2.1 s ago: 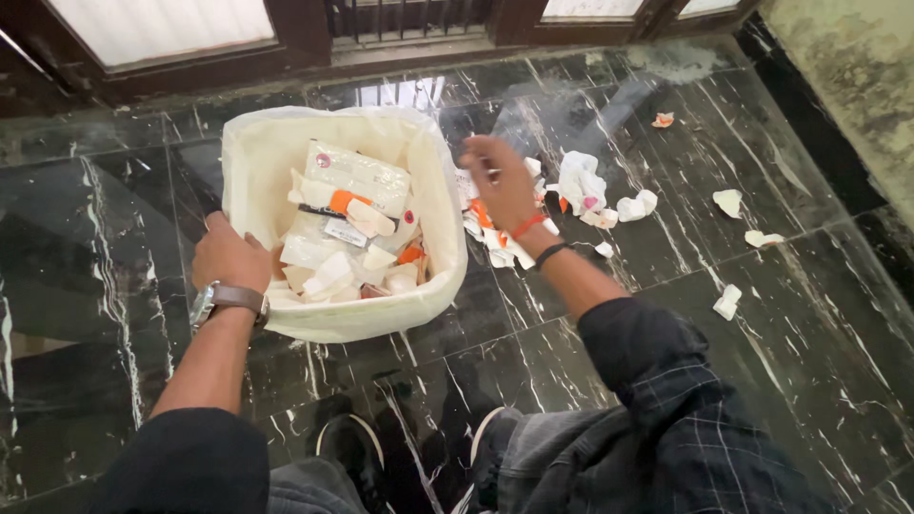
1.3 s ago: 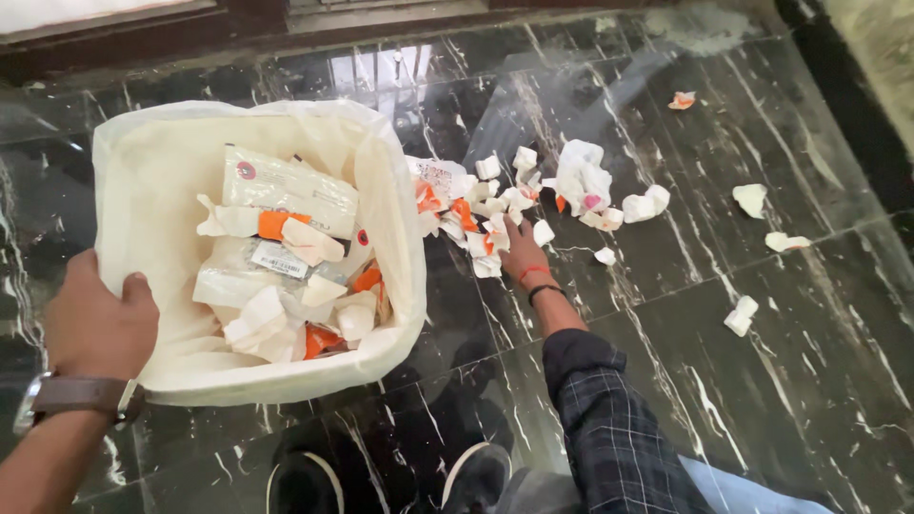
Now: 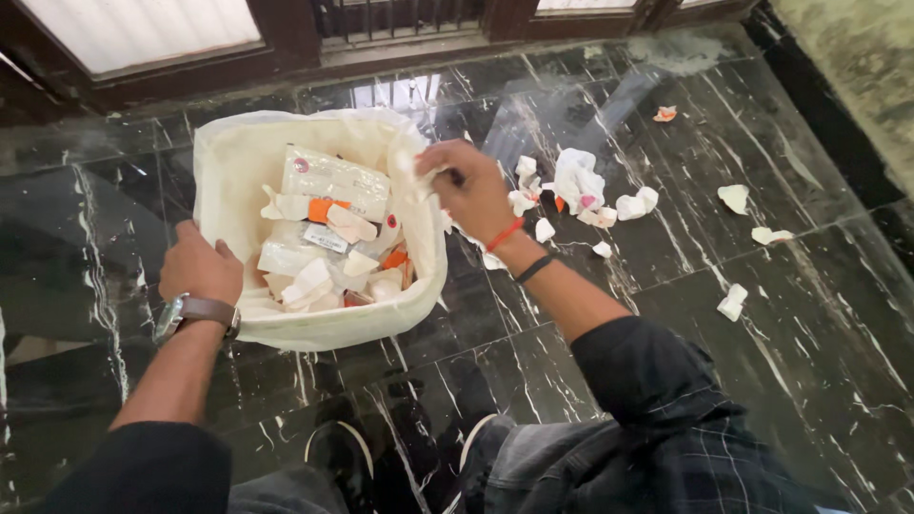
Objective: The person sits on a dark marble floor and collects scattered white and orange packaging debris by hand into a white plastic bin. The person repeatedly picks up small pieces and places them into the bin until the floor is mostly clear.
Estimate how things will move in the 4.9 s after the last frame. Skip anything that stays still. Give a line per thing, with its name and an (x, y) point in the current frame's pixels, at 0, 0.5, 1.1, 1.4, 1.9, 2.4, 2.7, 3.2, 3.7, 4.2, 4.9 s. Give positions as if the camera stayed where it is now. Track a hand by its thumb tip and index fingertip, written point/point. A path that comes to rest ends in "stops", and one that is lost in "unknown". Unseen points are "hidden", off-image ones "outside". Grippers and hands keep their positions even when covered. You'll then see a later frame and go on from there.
white scrap with orange edge: (427, 177) (308, 244) stops
white cardboard scrap: (530, 251) (530, 251) (530, 251) (530, 251) (529, 257) (513, 218) (481, 136) (426, 222) (375, 302) (375, 302) hidden
square white scrap: (493, 261) (493, 261) (493, 261) (493, 261) (493, 261) (493, 261) (493, 261) (493, 261) (505, 245) (464, 306) (464, 306)
folded cream cardboard scrap: hidden hidden hidden hidden hidden (488, 216) (488, 216) (488, 216) (488, 216) (502, 240) (432, 164)
left hand: (221, 244)/(194, 231) (219, 243)/(189, 225) (217, 245)/(189, 229) (215, 244)/(190, 227) (217, 247)/(190, 230) (221, 243)/(194, 228) (230, 239)/(203, 223) (228, 245)/(202, 231) (240, 243)/(210, 222) (231, 242)/(202, 223) (226, 246)/(193, 233)
right hand: (441, 178)/(422, 166) (464, 165)/(460, 149) (535, 266)/(536, 254) (523, 282)/(526, 266) (519, 284)/(530, 266) (521, 229)/(524, 227) (504, 153)/(500, 146) (476, 167)/(478, 162) (501, 260)/(511, 228) (510, 255)/(509, 248) (442, 172)/(427, 166)

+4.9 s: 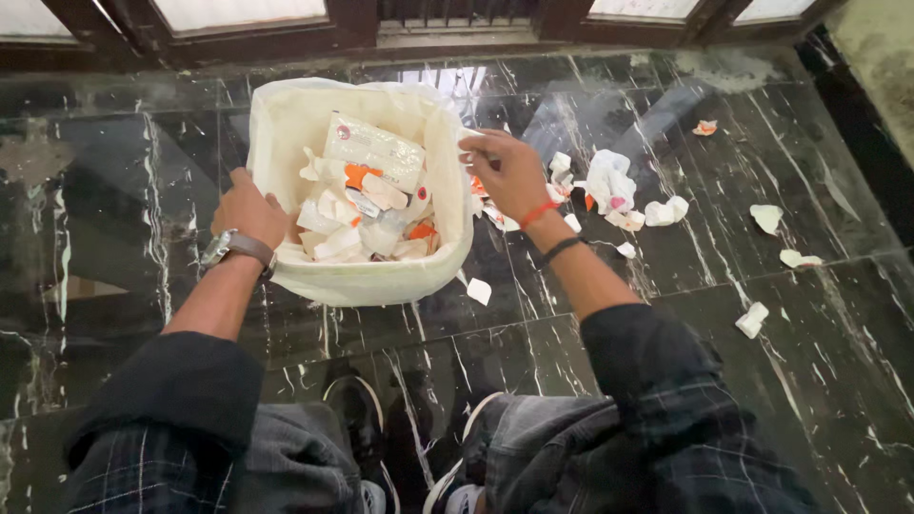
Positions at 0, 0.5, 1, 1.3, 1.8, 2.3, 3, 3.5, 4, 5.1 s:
white plastic bin with liner: (361, 191) (364, 192) (360, 189) (359, 190) (368, 191) (373, 198) (362, 196) (333, 176) (332, 179) (341, 181)
square white scrap: (478, 291) (478, 291) (478, 291) (478, 291) (482, 295) (529, 205) (354, 166) (354, 166) (354, 166) hidden
folded cream cardboard scrap: (468, 136) (451, 154) (399, 187) stops
torn white paper scrap: hidden hidden hidden hidden hidden hidden hidden (463, 212) (465, 213) (371, 169)
left hand: (272, 198)/(245, 183) (294, 213)/(245, 179) (298, 216)/(244, 177) (293, 217)/(242, 176) (296, 212)/(252, 173) (302, 217)/(256, 176) (274, 202)/(250, 177) (239, 182)/(222, 151) (241, 187)/(221, 155) (252, 188)/(229, 157)
right hand: (477, 152)/(464, 145) (465, 165)/(471, 117) (496, 198)/(505, 182) (486, 292)/(489, 273) (481, 305)/(475, 297) (519, 213)/(525, 222) (506, 146)/(509, 144) (480, 210)/(484, 205) (466, 227)/(473, 214) (449, 95)/(444, 96)

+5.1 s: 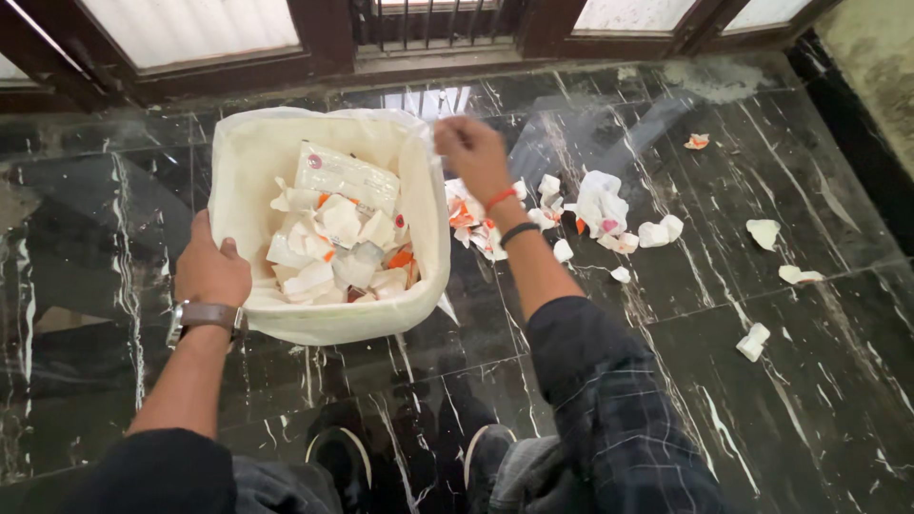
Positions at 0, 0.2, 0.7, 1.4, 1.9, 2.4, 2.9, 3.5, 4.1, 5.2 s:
white plastic bin with liner: (328, 224) (334, 223) (337, 232) (335, 230) (332, 223) (351, 224) (346, 223) (344, 235) (358, 232) (352, 230)
cardboard strip with orange pattern: (496, 244) (496, 244) (508, 262) (519, 279) (519, 227) (437, 163) (402, 261) stops
crumpled white printed paper: hidden (493, 248) (493, 248) (493, 248) (493, 248) (493, 248) (493, 248) (492, 254) (493, 296) (485, 297)
left hand: (230, 241)/(203, 209) (234, 239)/(208, 207) (239, 247)/(214, 214) (235, 246)/(215, 212) (235, 244)/(211, 213) (256, 242)/(229, 213) (258, 237)/(223, 209) (247, 251)/(223, 218) (258, 246)/(237, 210) (252, 244)/(230, 211)
right hand: (440, 128)/(435, 129) (508, 164)/(507, 167) (514, 247)/(525, 212) (521, 260)/(523, 257) (541, 215)/(543, 215) (476, 164)/(481, 162) (510, 158)/(506, 162) (493, 271)/(493, 246) (509, 293)/(509, 293) (479, 259)/(488, 248)

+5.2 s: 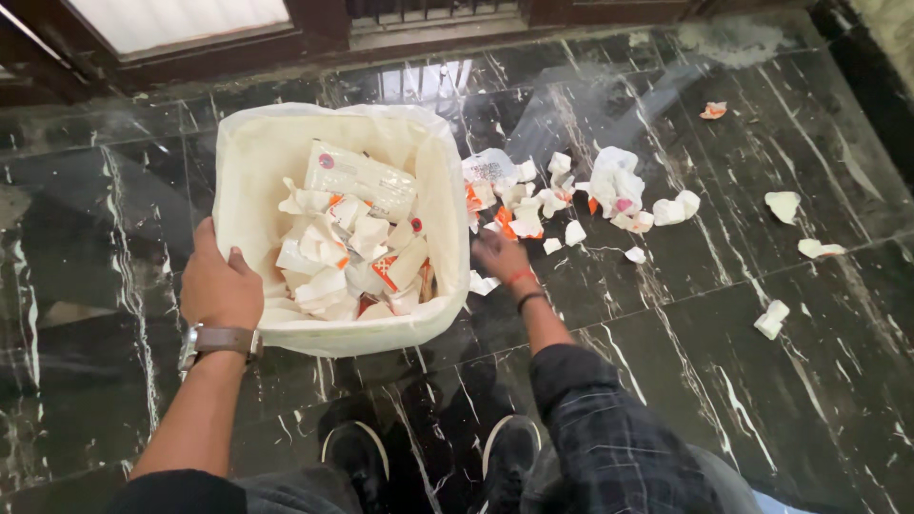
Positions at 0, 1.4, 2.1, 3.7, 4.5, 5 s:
white plastic bin with liner: (341, 228) (340, 236) (308, 223) hidden hidden (285, 254)
white plastic bag with pink mark: (615, 181) (615, 181) (615, 181) (622, 174) (597, 137) (506, 212)
crumpled white printed paper: (483, 284) (467, 158) (354, 310) stops
crumpled orange and white scrap: (477, 197) hidden (476, 195) (497, 322) stops
left hand: (236, 251)/(210, 217) (234, 259)/(210, 225) (204, 261)/(172, 227) unknown
right hand: (474, 247)/(484, 234) (471, 159)/(470, 151) (477, 213)/(495, 202) (584, 210)/(611, 184) (578, 162)/(592, 181) (494, 249)/(493, 226)

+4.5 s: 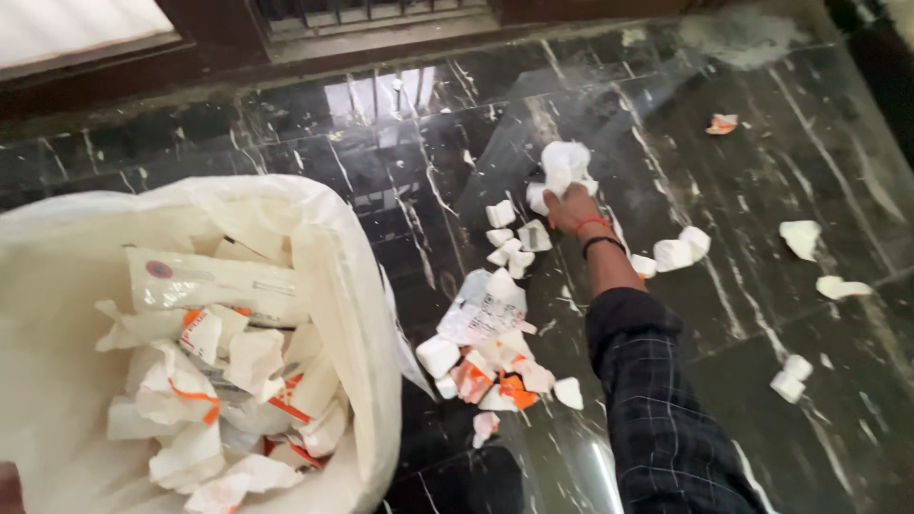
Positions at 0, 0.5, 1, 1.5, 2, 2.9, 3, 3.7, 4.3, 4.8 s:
white plastic bin with liner: hidden (160, 357) (268, 321) (304, 329) (286, 312) (199, 323) (208, 322) (226, 326) (226, 322) (220, 315)
white plastic bag with pink mark: (566, 171) (466, 256) (500, 230) (306, 220) (188, 390) stops
white foam piece: hidden hidden hidden hidden hidden hidden (461, 329) (436, 250) (212, 401) (212, 401)
crumpled orange and white scrap: (473, 377) (473, 377) (473, 377) (473, 377) (473, 377) (473, 377) (473, 377) (473, 377) (473, 377) (449, 384)
right hand: (545, 196)/(560, 214) (454, 297)/(452, 269) (502, 239)/(509, 243) (348, 306)/(364, 237) (499, 281)/(510, 270) (439, 373)/(431, 343) (444, 374)/(446, 343) (427, 292)/(438, 257) (439, 348)/(451, 332) (448, 388)/(455, 382)

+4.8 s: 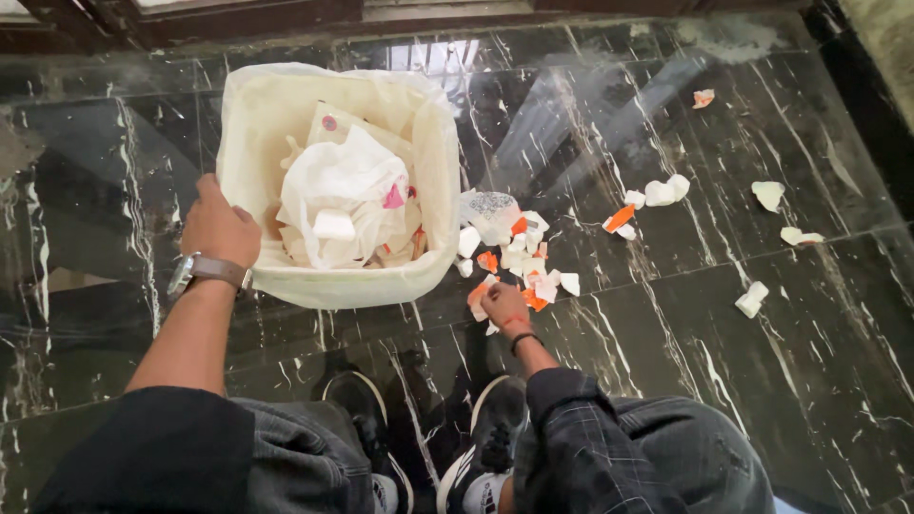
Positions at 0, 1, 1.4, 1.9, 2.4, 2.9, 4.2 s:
crumpled orange and white scrap: (483, 296) (399, 264) stops
flat white paper scrap: hidden (493, 300) (493, 300) (487, 301) (493, 297) (492, 296) (532, 214)
small white paper scrap: hidden hidden hidden hidden hidden (489, 316) (499, 336)
left hand: (237, 210)/(213, 182) (245, 219)/(222, 193) (244, 218)/(220, 190) (243, 217)/(218, 190) (243, 218)/(219, 189) (246, 214)/(224, 186) (251, 214)/(231, 189)
right hand: (483, 296)/(488, 294) (499, 207)/(505, 201) (478, 339)/(483, 323) (481, 340)/(485, 328) (483, 335)/(488, 309) (479, 328)/(483, 316) (531, 231)/(548, 230)

